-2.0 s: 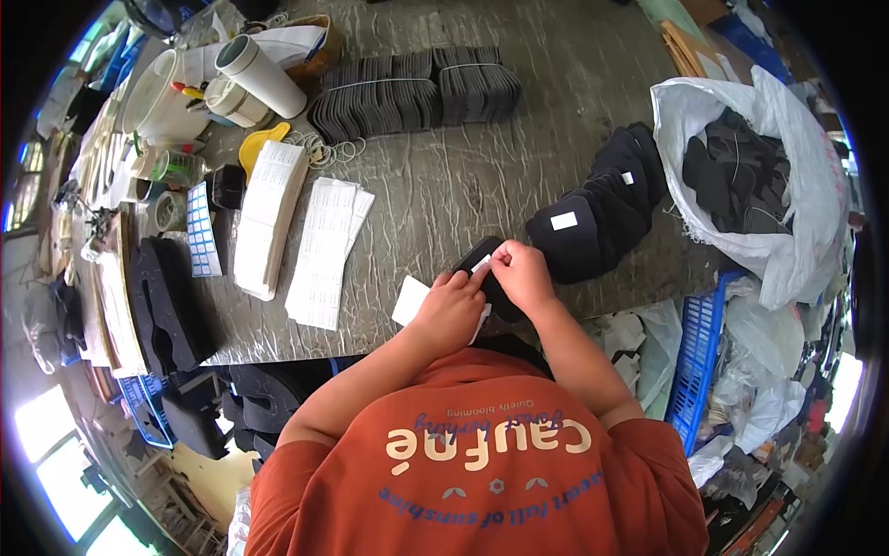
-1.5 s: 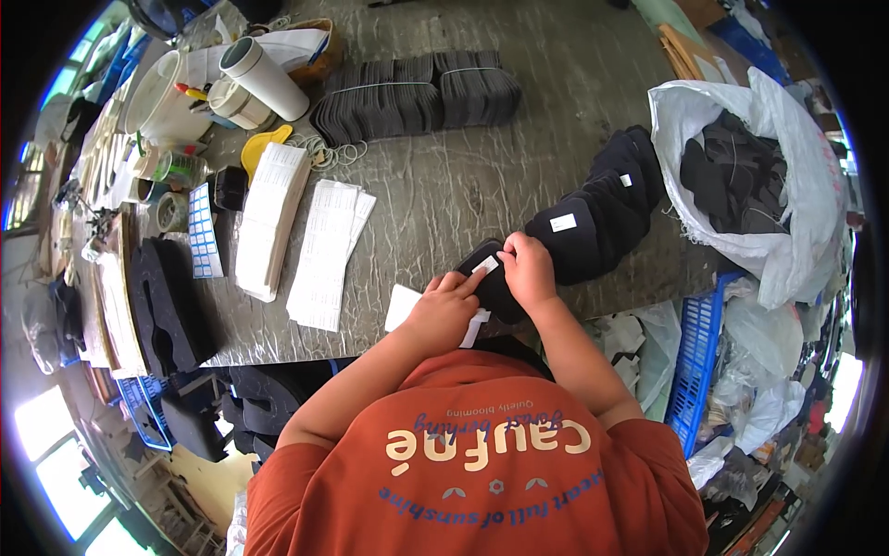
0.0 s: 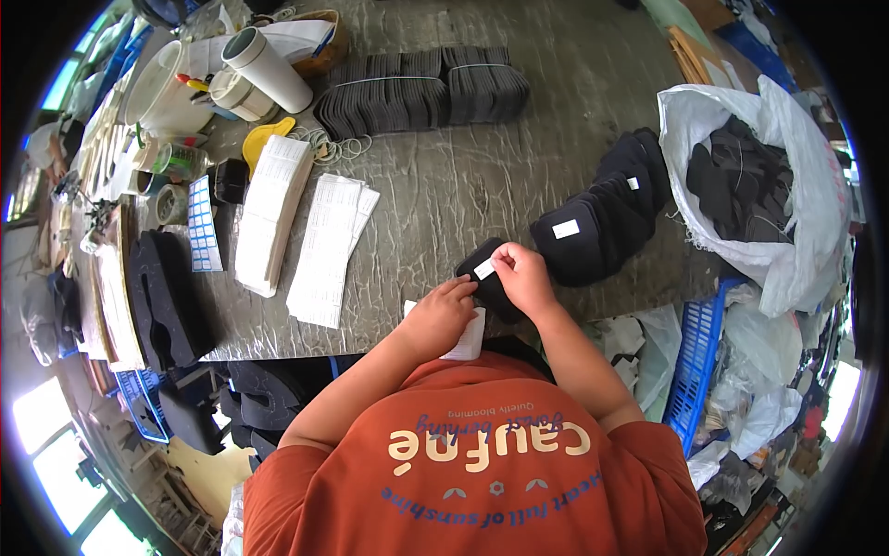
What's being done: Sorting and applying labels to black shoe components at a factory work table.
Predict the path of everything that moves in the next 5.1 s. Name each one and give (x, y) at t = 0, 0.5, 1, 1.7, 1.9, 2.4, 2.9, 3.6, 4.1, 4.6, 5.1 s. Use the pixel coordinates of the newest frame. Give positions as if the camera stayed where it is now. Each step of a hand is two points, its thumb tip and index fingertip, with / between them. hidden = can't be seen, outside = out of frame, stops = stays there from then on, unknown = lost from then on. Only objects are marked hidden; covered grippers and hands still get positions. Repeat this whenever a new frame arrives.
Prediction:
white label backing sheet: (467, 338) (468, 337) (469, 337) (470, 324) (456, 328) (464, 303) (453, 295) (466, 326) (467, 325) (473, 321) (460, 314)
black shoe component: (490, 281) (490, 281) (490, 281) (494, 280) (522, 263) (568, 244) (568, 244) (568, 244) (568, 244) (568, 244) hidden
black shoe component: hidden hidden hidden hidden hidden (493, 271) (493, 271) (493, 271) (493, 271) (489, 281) (556, 235)
small white label: (485, 268) (484, 269) (483, 265) (492, 260) (528, 246) (557, 229) (557, 229) (557, 229) (557, 229) (557, 229) hidden
small white label: hidden hidden hidden hidden hidden hidden hidden (483, 266) (480, 265) (480, 263) (554, 219)
left hand: (470, 317)/(461, 310) (469, 317)/(462, 310) (469, 317)/(465, 307) (471, 309)/(466, 305) (458, 312)/(451, 308) (452, 255)/(443, 282) (448, 282)/(440, 278) (464, 317)/(462, 310) (464, 316)/(462, 307) (471, 309)/(466, 303) (461, 291)/(457, 287)
right hand: (492, 261)/(494, 260) (491, 262)/(493, 260) (491, 259)/(494, 256) (503, 250)/(512, 247) (541, 238)/(549, 237) (467, 316)/(479, 273) (464, 291)/(473, 277) (489, 262)/(493, 261) (485, 262)/(490, 261) (497, 253)/(510, 246) (571, 223)/(578, 216)

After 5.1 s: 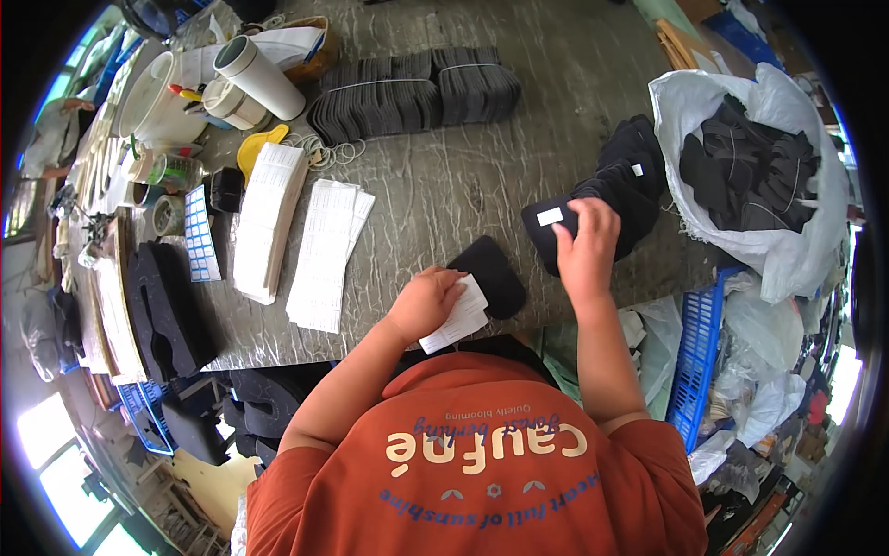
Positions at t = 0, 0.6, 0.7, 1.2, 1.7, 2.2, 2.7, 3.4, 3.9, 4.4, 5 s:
white label backing sheet: (460, 314) (465, 324) (464, 323) (465, 321) (469, 315) (456, 315) (463, 327) (463, 328) (467, 319) (444, 302) (413, 238)
black shoe component: (492, 275) (492, 275) (492, 275) (492, 275) (488, 280) (543, 238) (553, 239) (553, 239) (553, 239) hidden hidden
black shoe component: hidden hidden hidden hidden hidden (486, 282) (486, 282) (486, 282) (486, 282) (551, 235) (564, 247)
small white label: hidden (480, 265) (478, 267) (475, 265) (479, 261) (543, 224) (545, 224) (545, 224) (545, 224) hidden hidden
small white label: hidden hidden hidden hidden hidden hidden (478, 266) (471, 269) (478, 264) (553, 225) (557, 225)
left hand: (460, 292)/(456, 287) (464, 314)/(460, 304) (463, 313)/(459, 304) (461, 314)/(461, 305) (461, 311)/(460, 306) (455, 289)/(454, 285) (463, 314)/(460, 308) (461, 315)/(458, 308) (463, 308)/(464, 302) (432, 273)/(423, 274) (372, 232)/(361, 215)
right hand: (567, 218)/(574, 211) (486, 257)/(489, 255) (482, 261)/(487, 259) (481, 260)/(486, 259) (490, 250)/(499, 244) (545, 233)/(551, 226) (486, 260)/(490, 260) (479, 265)/(486, 266) (487, 254)/(498, 249) (560, 229)/(573, 213) (687, 178)/(708, 176)

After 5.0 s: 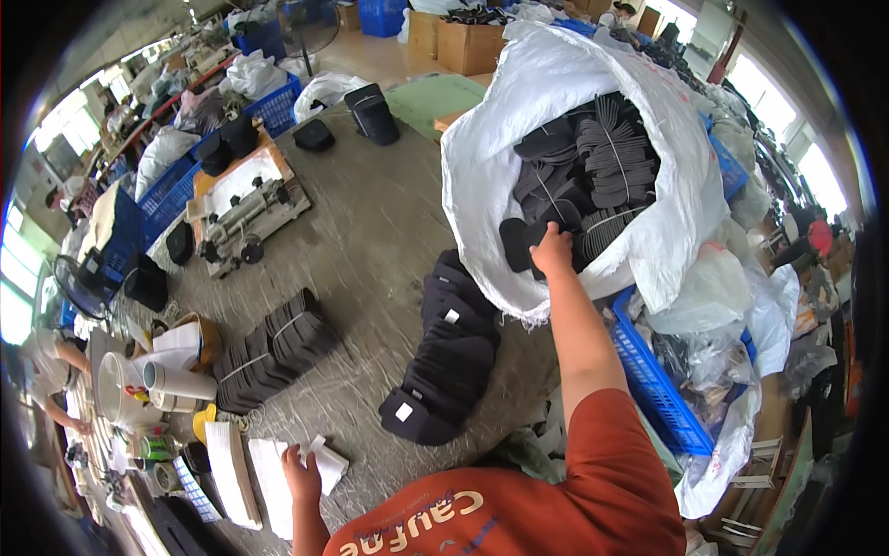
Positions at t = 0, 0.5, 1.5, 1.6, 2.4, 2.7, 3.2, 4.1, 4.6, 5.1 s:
white label backing sheet: (326, 463) (326, 463) (326, 463) (326, 463) (326, 463) (326, 463) (326, 463) (324, 480) (337, 513) (359, 528)
stack of black shoe components: (546, 140) (544, 140) (353, 397) (349, 405) (343, 495) (341, 499) (339, 504) (333, 509) (321, 507) (321, 507)
left hand: (310, 456)/(297, 446) (300, 490)/(286, 480) (308, 394)/(326, 370) (306, 401)/(325, 378) (351, 483)/(343, 454) (354, 494)/(341, 461) (358, 488)/(343, 455) (321, 482)/(311, 462) (333, 510)/(330, 499) (356, 514)/(353, 512)
right hand: (533, 251)/(551, 230) (543, 161)/(541, 146) (390, 402)/(375, 362) (385, 410)/(373, 369) (390, 496)/(367, 476) (380, 493)/(364, 455) (381, 486)/(354, 460) (352, 473)/(345, 447) (348, 502)/(339, 482) (385, 455)/(387, 456)

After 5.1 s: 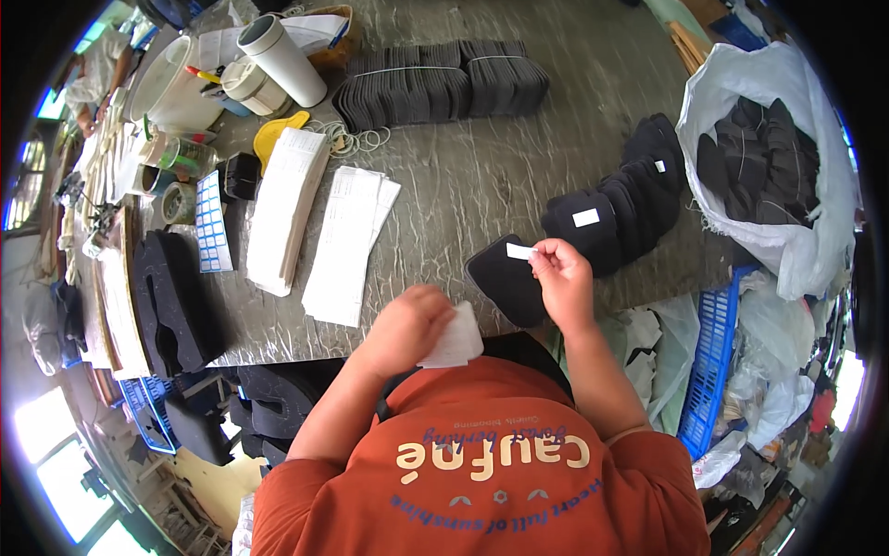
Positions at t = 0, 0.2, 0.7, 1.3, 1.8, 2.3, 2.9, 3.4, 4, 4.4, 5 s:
white label backing sheet: (456, 338) (484, 331) (484, 331) (491, 322) (467, 339) (484, 296) (470, 301) (482, 324) (483, 324) (492, 319) (480, 311)
black shoe component: (506, 279) (506, 279) (506, 279) (506, 279) (517, 279) (583, 235) (583, 235) (583, 235) (583, 235) (583, 235) hidden
black shoe component: hidden hidden hidden hidden hidden (505, 259) (505, 259) (505, 259) (505, 259) (504, 281) (581, 234)
small white label: (520, 252) (505, 265) (497, 268) (497, 264) (511, 258) (578, 217) (578, 217) (578, 217) (578, 217) (578, 217) hidden
small white label: hidden hidden hidden hidden hidden hidden hidden (501, 270) (495, 267) (497, 263) (575, 217)
left hand: (447, 316)/(442, 314) (475, 320)/(474, 314) (473, 322)/(474, 314) (474, 324)/(477, 307) (471, 318)/(467, 312) (465, 274)/(465, 276) (465, 291)/(455, 292) (480, 320)/(473, 313) (479, 321)/(475, 313) (487, 315)/(478, 310) (476, 288)/(472, 286)
right hand: (526, 258)/(528, 261) (515, 262)/(514, 263) (507, 263)/(509, 262) (506, 262)/(521, 246) (531, 245)/(542, 246) (485, 306)/(491, 280) (481, 304)/(492, 291) (508, 263)/(509, 264) (502, 266)/(505, 265) (509, 256)/(523, 245) (531, 262)/(537, 255)

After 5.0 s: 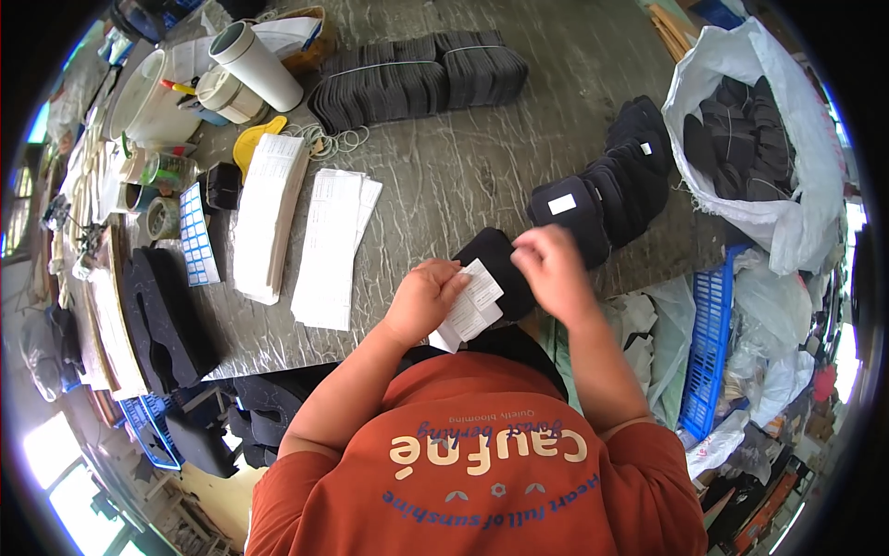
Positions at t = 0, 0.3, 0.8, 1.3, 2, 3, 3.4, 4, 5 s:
white label backing sheet: (471, 306) (470, 303) (466, 339) (468, 332) (481, 317) (468, 314) (447, 321) (469, 328) (456, 331)
black shoe component: (497, 270) (497, 270) (497, 270) (497, 270) (484, 268) (558, 221) stops
black shoe component: hidden hidden hidden hidden hidden (483, 271) (483, 271) (483, 271) (516, 256)
small white label: hidden hidden (483, 265) (481, 260) (485, 253) (553, 209) (553, 209) (553, 209) hidden
small white label: hidden hidden hidden hidden hidden hidden (494, 267) (481, 261) (512, 238)
left hand: (465, 282)/(462, 281) (454, 279)/(442, 287) (469, 317)/(460, 312) (470, 317)/(461, 310) (475, 302)/(470, 298) (463, 295)/(459, 294) (441, 286)/(439, 290) (464, 312)/(464, 307) (449, 314)/(450, 306)
right hand: (520, 253)/(526, 245) (488, 276)/(491, 276) (491, 258)/(492, 250) (490, 255)/(490, 244) (496, 242)/(505, 231) (486, 270)/(490, 269) (501, 261)/(504, 262) (487, 255)/(491, 253) (531, 225)/(541, 224)

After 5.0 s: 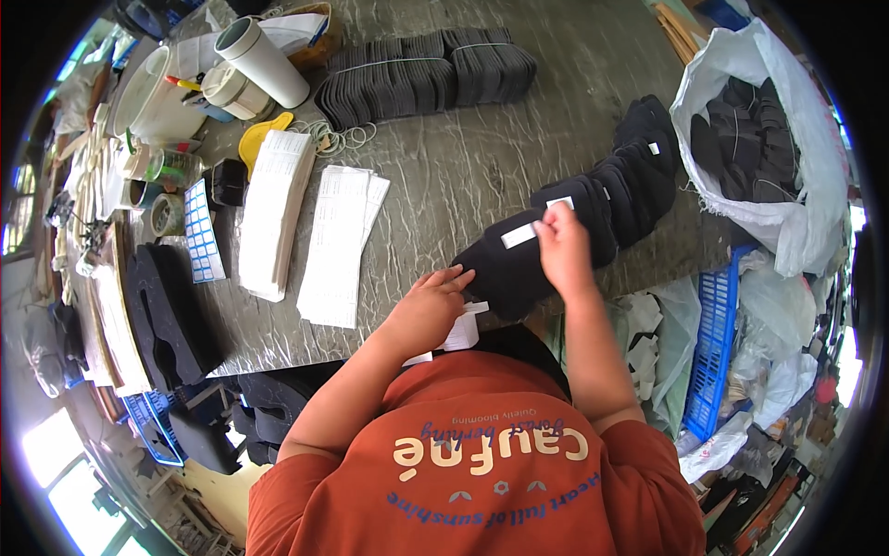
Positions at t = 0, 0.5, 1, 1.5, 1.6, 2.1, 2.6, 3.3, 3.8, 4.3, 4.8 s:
white label backing sheet: (461, 329) (463, 322) (465, 334) (473, 333) (475, 332) (459, 329) (455, 305) (428, 319) (453, 337) stops
black shoe component: (522, 254) (564, 230) (564, 230) (564, 230) (564, 230) hidden hidden hidden hidden hidden hidden
black shoe component: hidden (481, 272) (481, 272) (481, 272) (481, 272) (514, 260) (564, 231) stops
small white label: (518, 236) (555, 212) (555, 212) (555, 212) (555, 212) hidden hidden hidden hidden hidden hidden
small white label: hidden (476, 286) (484, 262) (482, 258) (481, 258) (515, 240) (561, 213) stops
left hand: (454, 313)/(455, 305) (454, 287)/(455, 297) (467, 311)/(460, 305) (474, 310)/(468, 305) (476, 306)/(469, 302) (453, 308)/(451, 299) (456, 276)/(452, 274) (414, 287)/(410, 286) (446, 325)/(449, 315) (450, 327)/(454, 314) (455, 316)/(454, 310)
right hand: (536, 224)/(547, 223) (487, 280)/(496, 280) (490, 256)/(496, 255) (489, 256)/(495, 250) (492, 254)/(500, 241) (532, 229)/(542, 226) (469, 297)/(474, 274) (486, 267)/(492, 267) (472, 267)/(476, 268) (471, 266)/(476, 262) (480, 252)/(489, 247)

